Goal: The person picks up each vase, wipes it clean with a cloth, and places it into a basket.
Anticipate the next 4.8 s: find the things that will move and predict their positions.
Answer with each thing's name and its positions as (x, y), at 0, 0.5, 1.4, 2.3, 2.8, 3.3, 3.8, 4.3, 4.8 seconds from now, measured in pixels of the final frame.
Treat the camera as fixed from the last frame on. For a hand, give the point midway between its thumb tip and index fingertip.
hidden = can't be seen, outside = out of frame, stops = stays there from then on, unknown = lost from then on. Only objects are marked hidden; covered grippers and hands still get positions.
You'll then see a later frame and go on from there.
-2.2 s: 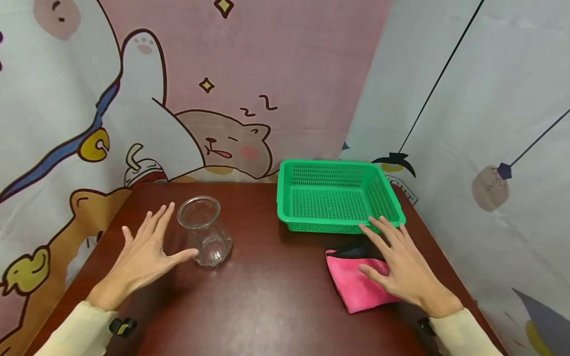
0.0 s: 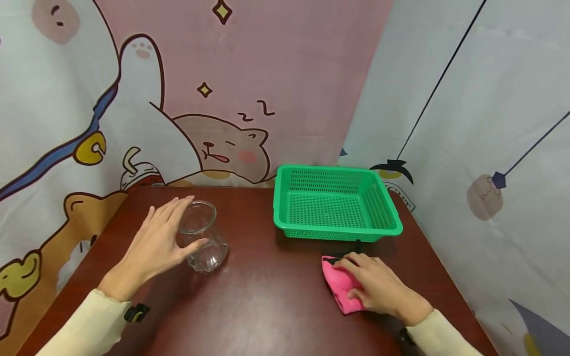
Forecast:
pink and black cloth: (347, 283) (340, 276) (307, 268) (252, 235) (228, 238) (226, 243) (230, 246) (236, 250) (239, 254)
right hand: (346, 281) (349, 272) (309, 261) (257, 218) (228, 216) (222, 224) (225, 230) (230, 240) (232, 243)

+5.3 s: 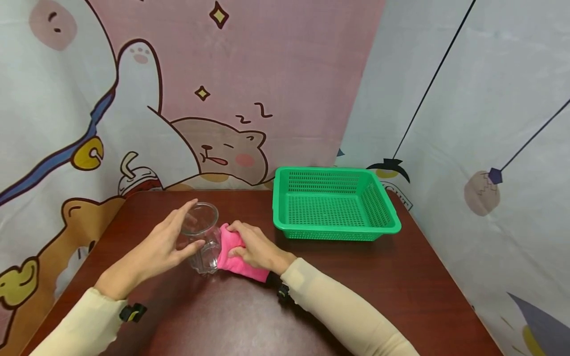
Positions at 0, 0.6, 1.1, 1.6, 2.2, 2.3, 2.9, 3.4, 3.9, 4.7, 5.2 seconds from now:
pink and black cloth: (240, 254) (236, 251) (232, 245) (230, 239) (228, 241) (228, 241) (229, 248) (238, 254) (242, 260) stops
right hand: (232, 243) (228, 236) (226, 227) (226, 222) (225, 227) (224, 227) (224, 234) (230, 243) stops

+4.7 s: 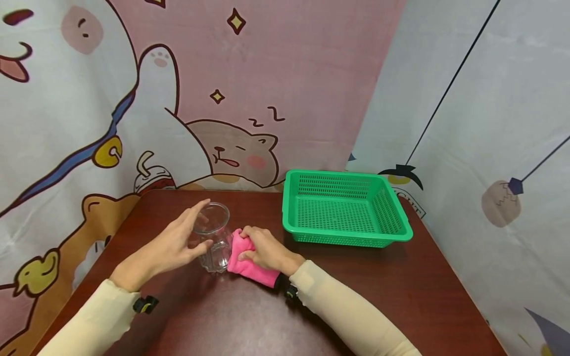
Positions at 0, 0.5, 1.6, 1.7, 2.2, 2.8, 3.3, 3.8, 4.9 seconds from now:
pink and black cloth: (251, 260) (249, 258) (240, 244) (241, 242) (240, 238) (238, 241) (238, 241) (239, 248) (249, 257)
right hand: (243, 248) (241, 246) (237, 228) (237, 227) (237, 223) (237, 225) (236, 226) (235, 235) (243, 247)

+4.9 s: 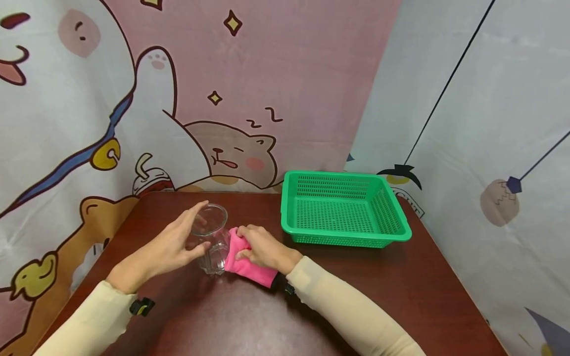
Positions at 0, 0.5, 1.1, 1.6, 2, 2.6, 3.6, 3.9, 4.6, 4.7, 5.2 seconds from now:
pink and black cloth: (248, 258) (251, 262) (251, 262) (251, 262) (250, 262) (248, 259) (238, 247) (238, 243) stops
right hand: (241, 249) (245, 254) (246, 253) (243, 251) (243, 249) (240, 246) (234, 229) (235, 224) stops

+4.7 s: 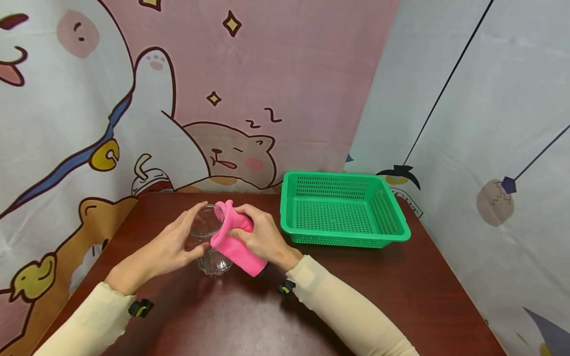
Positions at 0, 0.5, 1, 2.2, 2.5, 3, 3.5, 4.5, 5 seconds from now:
pink and black cloth: (237, 240) (236, 241) (236, 243) (242, 254) (243, 256) (247, 259) (248, 262) (243, 254) (237, 246)
right hand: (235, 224) (235, 225) (234, 227) (234, 241) (237, 243) (240, 248) (243, 251) (236, 239) (233, 229)

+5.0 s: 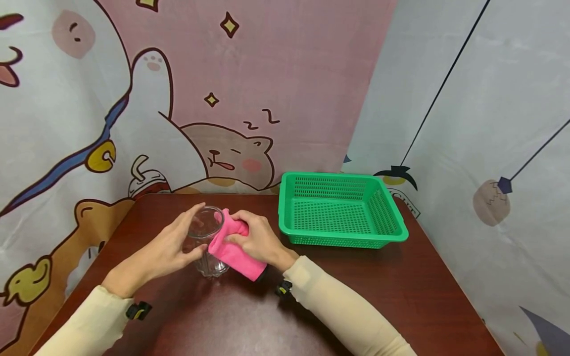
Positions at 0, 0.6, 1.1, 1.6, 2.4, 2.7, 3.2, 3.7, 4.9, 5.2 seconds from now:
pink and black cloth: (235, 247) (239, 243) (246, 252) (253, 255) stops
right hand: (232, 230) (236, 226) (242, 235) (249, 239) stops

